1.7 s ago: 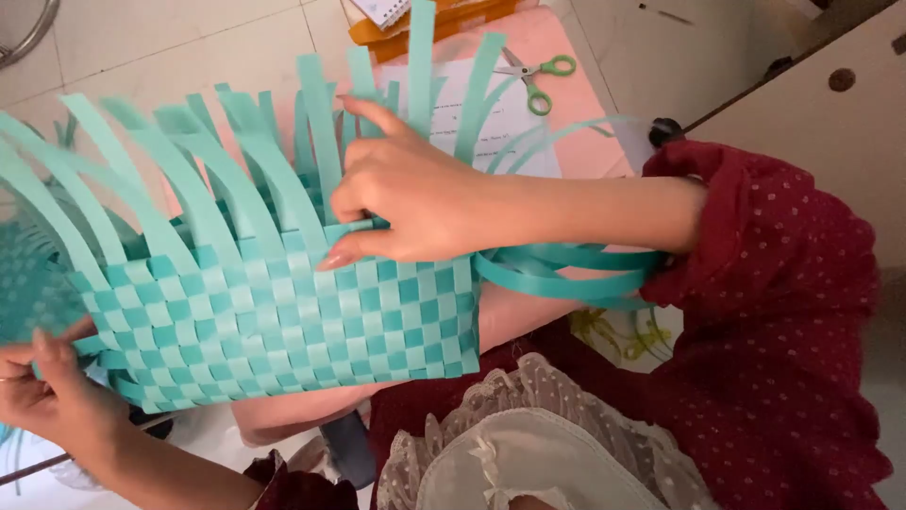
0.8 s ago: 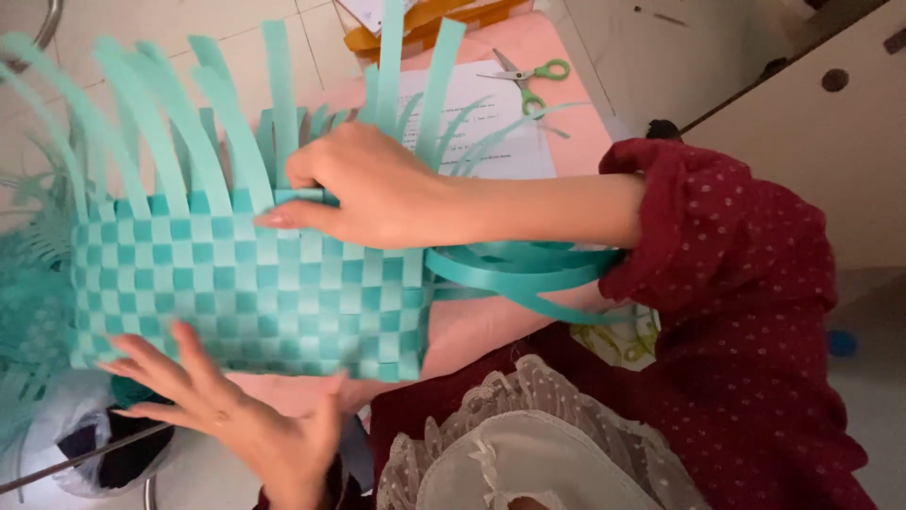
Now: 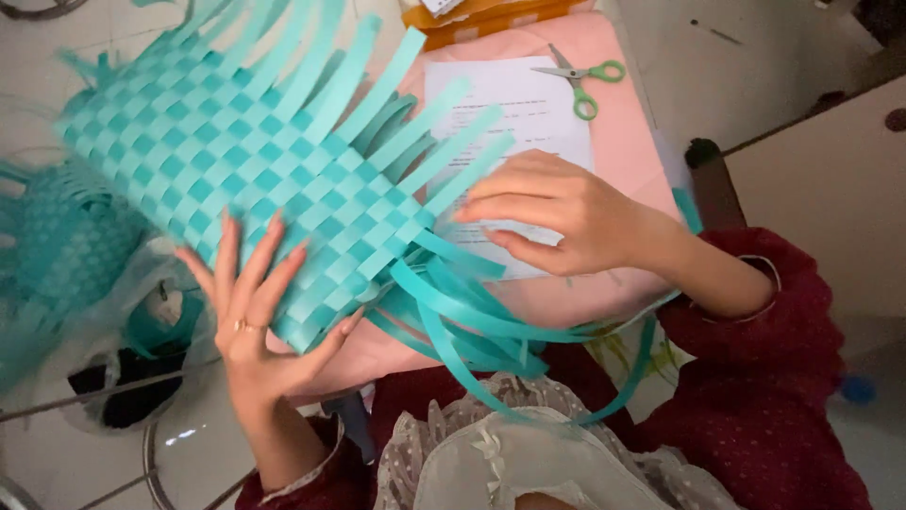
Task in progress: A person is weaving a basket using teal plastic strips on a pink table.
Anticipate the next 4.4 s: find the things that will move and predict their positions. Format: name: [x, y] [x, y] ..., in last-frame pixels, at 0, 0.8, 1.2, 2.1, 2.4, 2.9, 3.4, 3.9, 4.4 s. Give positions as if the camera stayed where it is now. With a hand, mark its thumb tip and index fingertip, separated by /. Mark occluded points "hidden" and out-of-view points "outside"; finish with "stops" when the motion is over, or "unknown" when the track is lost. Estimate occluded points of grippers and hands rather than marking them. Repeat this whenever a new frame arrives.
teal woven plastic-strip basket: [243, 191] [233, 172] [238, 175] [238, 188] [233, 181] [231, 182] [231, 178] [234, 173] [237, 167]
left hand: [351, 305]/[303, 249] [394, 261]/[392, 238] [415, 261]/[427, 227] [395, 312]/[397, 306] [394, 306]/[400, 290] [389, 299]/[400, 281] [387, 291]/[392, 278] [393, 289]/[400, 269] [393, 279]/[404, 276]
right hand: [489, 233]/[463, 223] [441, 250]/[403, 253] [462, 275]/[419, 251] [444, 291]/[442, 280] [456, 265]/[447, 267] [456, 283]/[446, 283] [455, 333]/[437, 290] [443, 393]/[426, 362] [477, 319]/[446, 300]

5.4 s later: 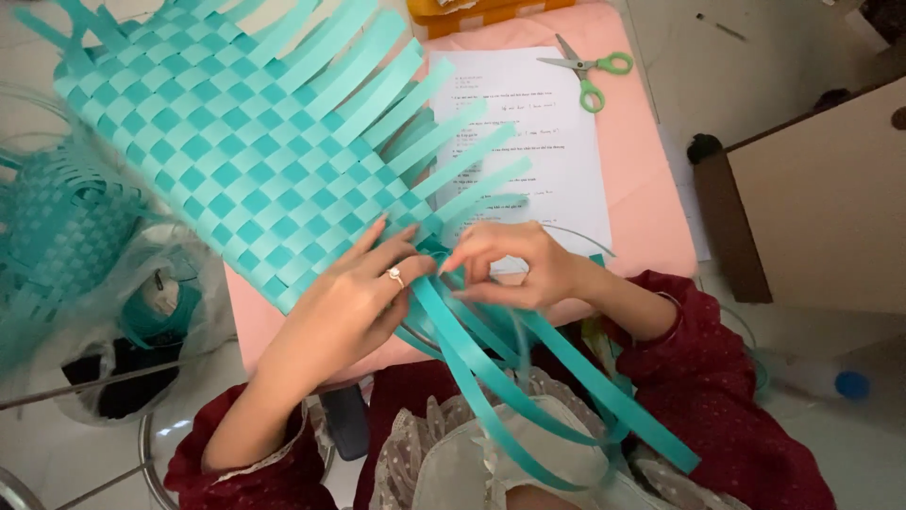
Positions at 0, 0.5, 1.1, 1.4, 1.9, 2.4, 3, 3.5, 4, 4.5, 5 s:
teal woven plastic-strip basket: [243, 156] [250, 153] [247, 153] [232, 149] [235, 148] [230, 141] [224, 117] [228, 131] [226, 133] [221, 140] [242, 91]
left hand: [408, 282]/[430, 269] [409, 292]/[431, 282] [390, 303]/[421, 282] [383, 280]/[404, 288] [378, 282]/[400, 300] [403, 255]/[409, 232] [366, 180]/[385, 155] [371, 246]/[320, 227] [361, 249]/[316, 238] [359, 258]/[211, 246] [332, 142]/[173, 111]
right hand: [457, 296]/[444, 267] [460, 313]/[462, 299] [463, 295]/[456, 299] [457, 295]/[440, 297] [456, 293]/[442, 294] [438, 206]/[425, 240] [443, 191]/[431, 189] [451, 213]/[442, 211] [415, 156]/[398, 139] [388, 246]/[374, 246] [395, 177]/[355, 141]

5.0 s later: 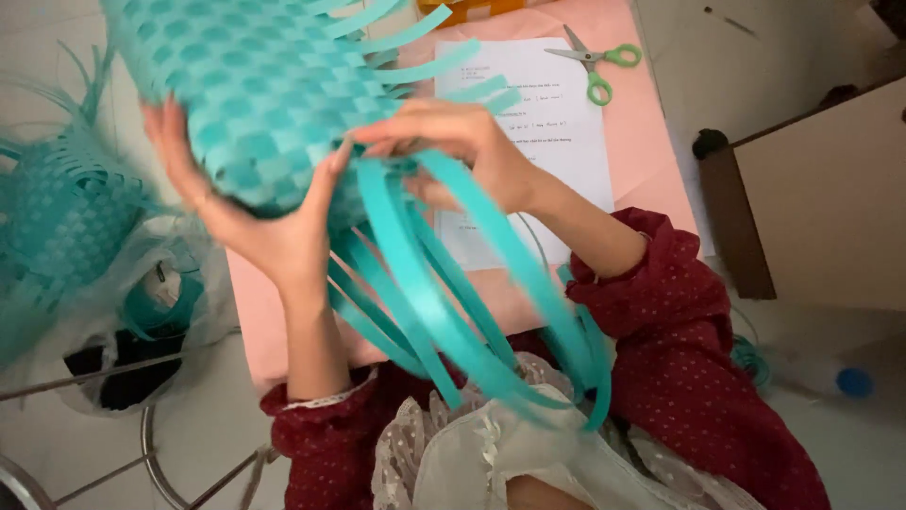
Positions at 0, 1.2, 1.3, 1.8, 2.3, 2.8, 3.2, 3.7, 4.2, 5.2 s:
teal woven plastic-strip basket: [248, 85] [296, 72] [296, 71] [253, 98] [249, 97] [244, 96] [247, 96] [250, 100] [247, 104] [194, 148]
left hand: [339, 138]/[177, 105] [366, 136]/[281, 47] [365, 139]/[281, 52] [363, 239]/[302, 77] [369, 249]/[324, 77] [370, 245]/[319, 80] [370, 248]/[323, 80] [349, 215]/[325, 85] [352, 208]/[315, 94] [319, 287]/[279, 222]
right hand: [403, 174]/[363, 137] [414, 112]/[422, 116] [416, 112]/[422, 111] [389, 171]/[444, 171] [463, 208]/[390, 175] [421, 217]/[405, 215] [459, 263]/[426, 219] [431, 221]/[402, 207] [426, 272]/[392, 226] [431, 276]/[376, 241]

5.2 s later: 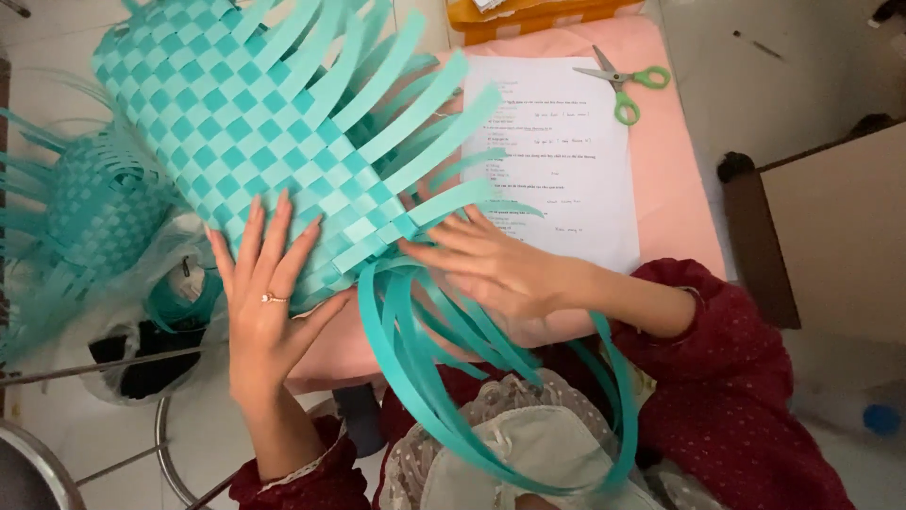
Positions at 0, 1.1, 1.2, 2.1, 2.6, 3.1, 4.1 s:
teal woven plastic-strip basket: [248, 149] [262, 143] [261, 145] [282, 132] [275, 136] stops
left hand: [351, 287]/[319, 222] [348, 290]/[332, 231] [345, 291]/[335, 231] [394, 278]/[424, 266] [389, 252]/[414, 249] [406, 270]/[443, 250] [411, 280]/[403, 277]
right hand: [461, 281]/[408, 244] [415, 212]/[393, 215] [417, 196]/[394, 206] [477, 283]/[463, 286] [458, 289]/[462, 288] [451, 305]/[443, 288] [535, 301]/[548, 298]

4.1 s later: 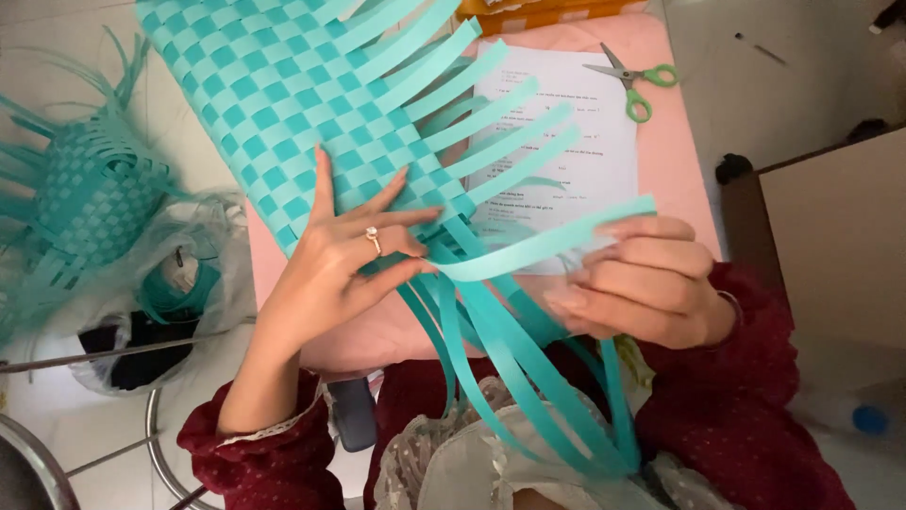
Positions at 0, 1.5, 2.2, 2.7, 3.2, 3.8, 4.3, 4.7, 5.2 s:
teal woven plastic-strip basket: [294, 113] [288, 100] [287, 107] [288, 103] [296, 98] [331, 91] [329, 104] [297, 95] [281, 102]
left hand: [428, 269]/[419, 266] [419, 249]/[419, 189] [398, 208]/[404, 223] [424, 227]/[396, 168] [413, 221]/[394, 167] [418, 233]/[412, 180] [416, 259]/[408, 207] [411, 250]/[394, 205] [410, 236]/[389, 189]
right hand: [554, 293]/[571, 289] [438, 174]/[443, 193] [462, 208]/[444, 193] [469, 176]/[451, 175] [478, 188]/[454, 173] [441, 196]/[407, 219] [427, 75]/[412, 74] [388, 166]/[408, 178] [465, 263]/[432, 245]

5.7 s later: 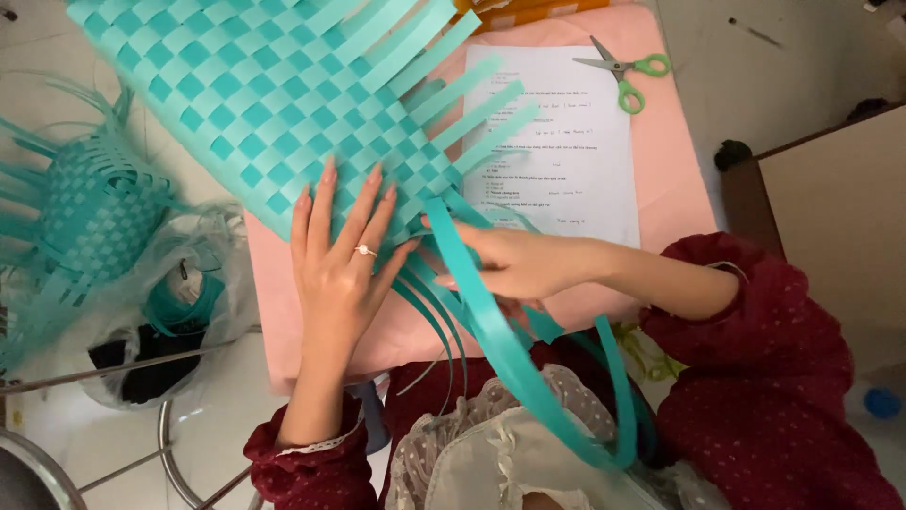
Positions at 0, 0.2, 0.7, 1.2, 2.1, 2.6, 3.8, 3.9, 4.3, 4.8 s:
teal woven plastic-strip basket: [266, 106] [257, 97] [256, 106] [262, 112] [261, 119] [255, 116] [248, 116] [249, 120] stops
left hand: [413, 231]/[394, 187] [410, 230]/[391, 191] [403, 240]/[387, 197] [399, 244]/[377, 199] [398, 247]/[381, 202] [394, 249]/[380, 205] [383, 251]/[369, 211] [382, 252]/[372, 213] [374, 256]/[354, 212] [366, 257]/[340, 211]
right hand: [445, 285]/[405, 223] [430, 271]/[410, 226] [429, 289]/[409, 226] [420, 296]/[408, 230] [424, 307]/[428, 242] [436, 276]/[412, 242] [422, 290]/[389, 240] [419, 279]/[392, 238] [418, 285]/[390, 249] [414, 308]/[383, 251]

